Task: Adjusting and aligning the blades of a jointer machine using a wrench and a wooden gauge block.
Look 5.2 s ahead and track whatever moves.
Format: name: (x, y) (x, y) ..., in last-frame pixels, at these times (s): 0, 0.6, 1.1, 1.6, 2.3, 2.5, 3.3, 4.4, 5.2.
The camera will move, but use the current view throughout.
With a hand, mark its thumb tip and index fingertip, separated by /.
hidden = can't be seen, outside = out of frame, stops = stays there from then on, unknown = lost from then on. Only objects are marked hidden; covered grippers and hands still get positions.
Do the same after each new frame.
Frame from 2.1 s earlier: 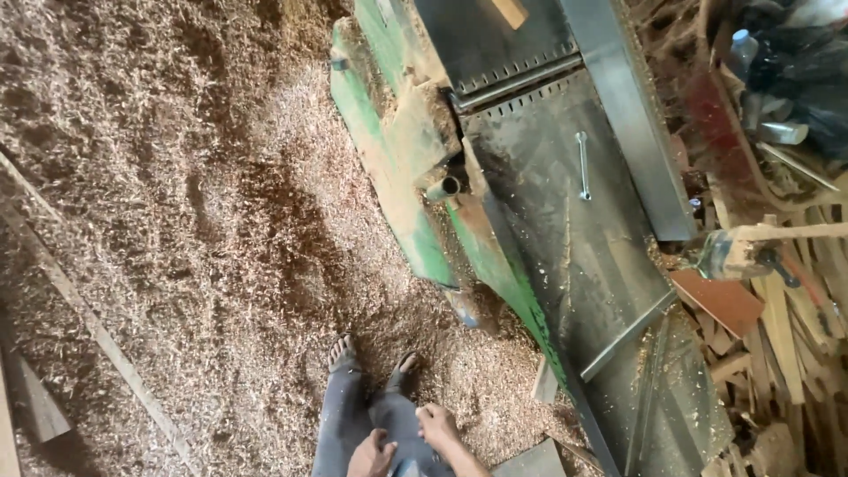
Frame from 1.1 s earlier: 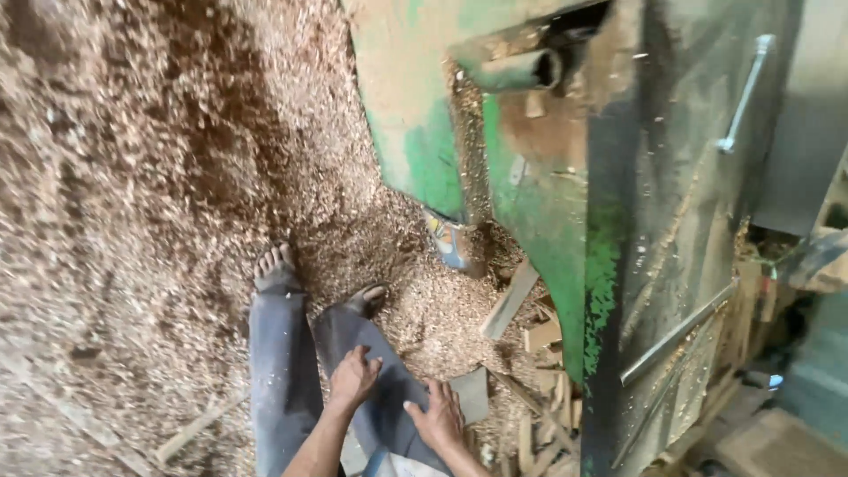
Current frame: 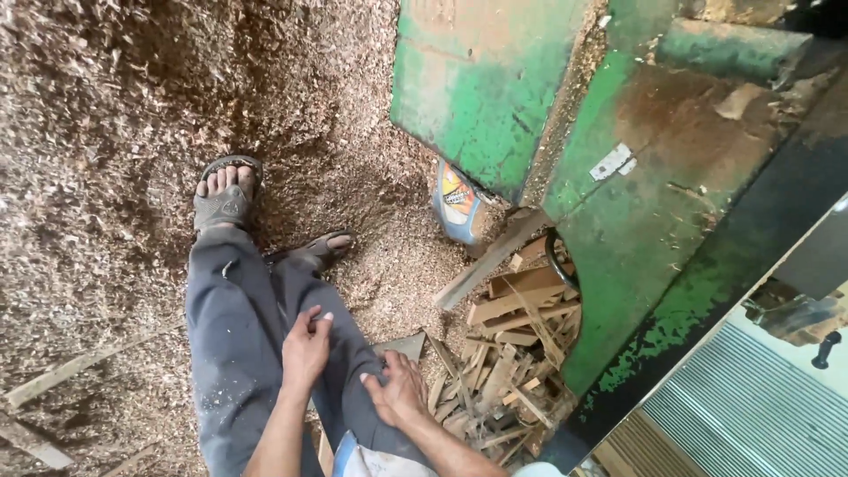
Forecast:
small dark steel wrench: hidden hidden hidden (806, 302) (823, 283) (822, 283) (791, 282) hidden outside
left hand: (326, 317)/(322, 309) (317, 321)/(302, 303) outside unknown

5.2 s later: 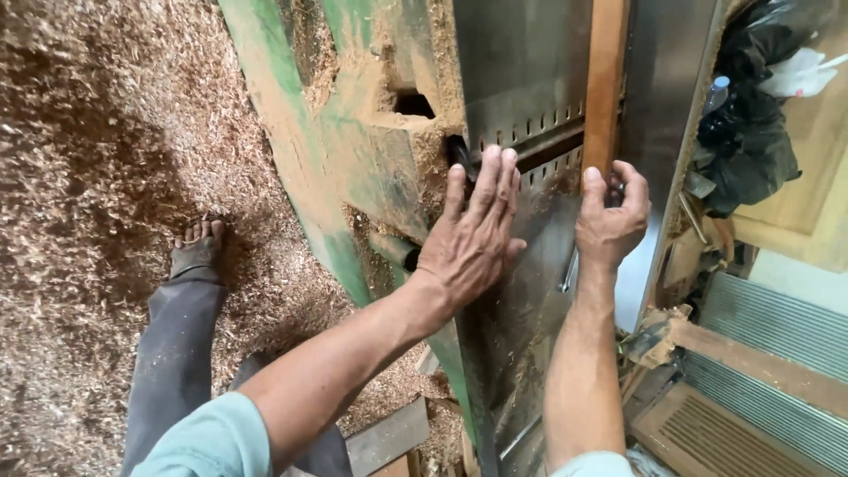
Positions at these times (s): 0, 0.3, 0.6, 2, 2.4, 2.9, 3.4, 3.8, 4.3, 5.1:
wooden gauge strip: (606, 80) (603, 81) (603, 85) (603, 69) (599, 75) (598, 81) (592, 99) (592, 99) (611, 91) outside
small dark steel wrench: (615, 193) (614, 176) (615, 168) (617, 129) (618, 130) (621, 131) hidden hidden hidden (581, 287)
left hand: (521, 239)/(512, 170) (502, 229)/(514, 175) (498, 227)/(509, 172) (495, 217)/(506, 165) (503, 220)/(515, 167) (506, 223)/(516, 171) (527, 237)/(540, 185) (537, 198)/(585, 156) (625, 91)/(628, 75) (576, 179)/(602, 146)
right hand: (591, 169)/(617, 162) (589, 153)/(615, 145) (593, 147)/(614, 130) (601, 118)/(613, 85) (600, 122)/(614, 88) (601, 122)/(613, 90) (590, 201)/(630, 185) (564, 232)/(577, 226) (569, 232)/(575, 229) (585, 285)/(589, 278)

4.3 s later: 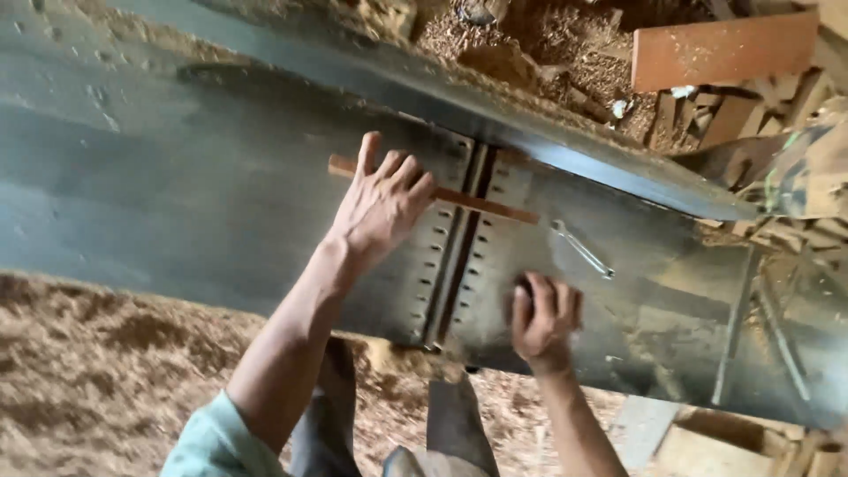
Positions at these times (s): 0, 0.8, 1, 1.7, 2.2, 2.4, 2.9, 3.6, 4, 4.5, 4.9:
wooden gauge strip: (432, 192) (289, 151) stops
small dark steel wrench: hidden (578, 307) (550, 284) (501, 218) (507, 208) (506, 210) (509, 196) (474, 331) (476, 323) (480, 308) (483, 308)
left hand: (433, 198)/(421, 193) (469, 283)/(470, 227) (461, 284)/(468, 225) (457, 283)/(463, 216) (457, 285)/(462, 216) (457, 283)/(462, 216) (457, 284)/(463, 217) (452, 261)/(461, 219) stops
right hand: (519, 290)/(528, 274) (581, 300)/(582, 290) (581, 287)/(554, 278) (506, 219)/(503, 211) (508, 205)/(505, 199) (506, 204)/(501, 199) (511, 189)/(506, 189) (475, 330)/(471, 321) (476, 327)/(473, 316) (477, 307)/(475, 302) (479, 306)/(476, 302)

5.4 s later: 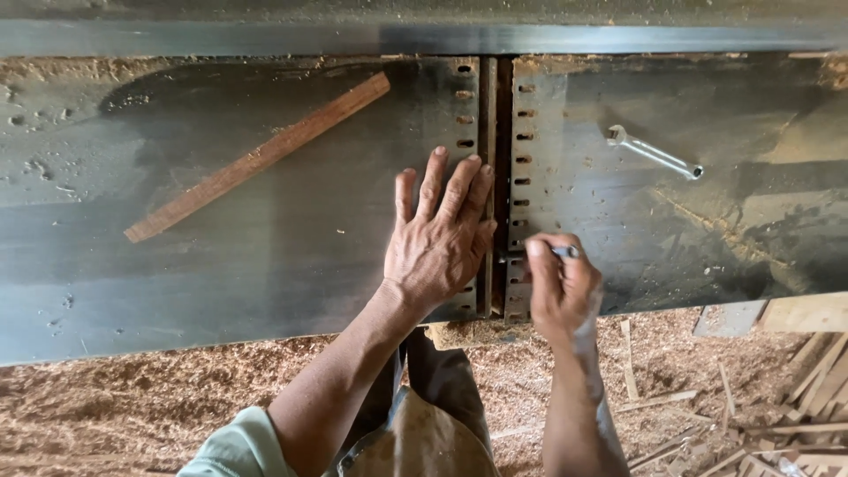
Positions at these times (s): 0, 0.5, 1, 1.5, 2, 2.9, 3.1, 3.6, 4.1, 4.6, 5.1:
small dark steel wrench: (543, 253) (589, 247) (596, 232) (551, 118) (518, 109) (533, 109) (529, 107) (530, 115) (537, 281) (518, 314) (503, 340)
left hand: (493, 225)/(489, 170) (492, 230)/(489, 173) (492, 232)/(492, 175) (490, 228)/(497, 175) (492, 226)/(498, 173) (490, 226)/(494, 172) (487, 226)/(495, 173) (489, 229)/(497, 173) (496, 238)/(496, 172) (487, 236)/(493, 176) (303, 177)/(233, 129)
right hand: (539, 251)/(533, 247) (603, 246)/(592, 239) (611, 230)/(598, 228) (549, 115)/(546, 109) (513, 101)/(513, 101) (526, 104)/(523, 95) (526, 103)/(524, 98) (537, 115)/(530, 112) (541, 284)/(536, 283) (510, 323)/(506, 310) (484, 318)/(494, 313)

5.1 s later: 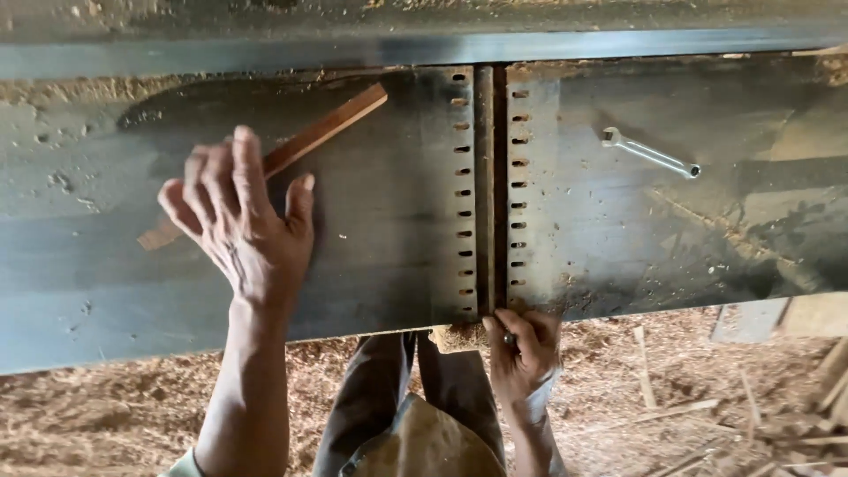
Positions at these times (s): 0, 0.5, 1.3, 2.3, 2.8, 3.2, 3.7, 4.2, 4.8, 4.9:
wooden gauge strip: (265, 167) (373, 168) (401, 177) (398, 232) (257, 164) stops
small dark steel wrench: (510, 339) (511, 342) (518, 354) (528, 355) (530, 350) (549, 339) (599, 132) (522, 120) (531, 116) (529, 117)
left hand: (310, 178)/(245, 135) (402, 171)/(389, 150) (430, 195)/(417, 165) (415, 236)/(402, 217) (448, 214)/(456, 174) (490, 229)/(495, 170) (489, 226)/(498, 175) stops
right hand: (490, 318)/(500, 313) (493, 317)/(500, 312) (495, 312)/(490, 314) (496, 317)/(502, 319) (499, 316)/(507, 318) (518, 325)/(530, 310) (577, 133)/(571, 132) (523, 113)/(519, 111) (534, 113)/(528, 107) (534, 113)/(528, 106)

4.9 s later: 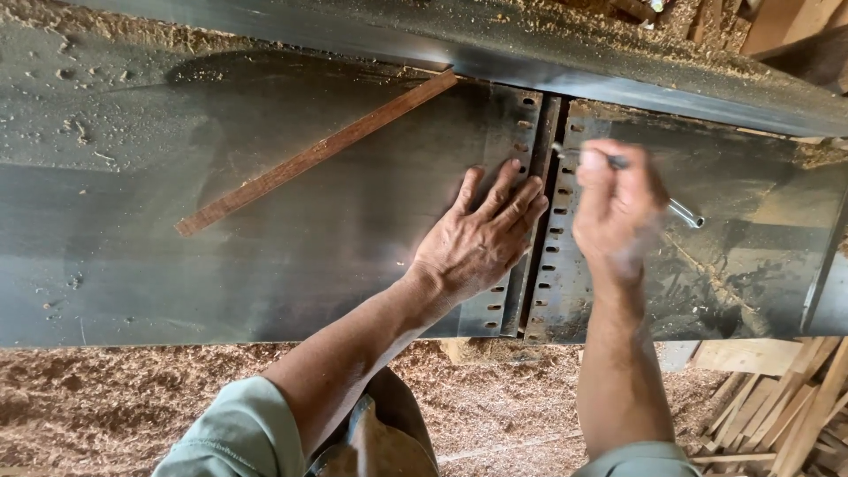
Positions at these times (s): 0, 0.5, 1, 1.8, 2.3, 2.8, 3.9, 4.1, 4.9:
small dark steel wrench: (594, 156) (601, 152) (643, 250) (556, 302) (557, 303) (558, 302) (603, 268) (553, 336) (539, 374)
jointer cutterhead with blades: (537, 215) (537, 215) (537, 215) (537, 215) (537, 215) (537, 215) (537, 215) (537, 215) (542, 232)
left hand: (523, 245)/(539, 198) (523, 246)/(539, 198) (523, 245)/(539, 199) (530, 265)/(542, 201) (530, 265)/(542, 201) (529, 266)/(540, 200) (534, 254)/(559, 195) (530, 252)/(557, 198) (374, 252)/(317, 190)
right hand: (601, 154)/(593, 146) (604, 151)/(596, 144) (624, 240)/(612, 233) (561, 305)/(557, 297) (563, 309)/(558, 299) (562, 303)/(558, 296) (628, 245)/(597, 251) (544, 327)/(548, 316) (524, 341)/(529, 345)

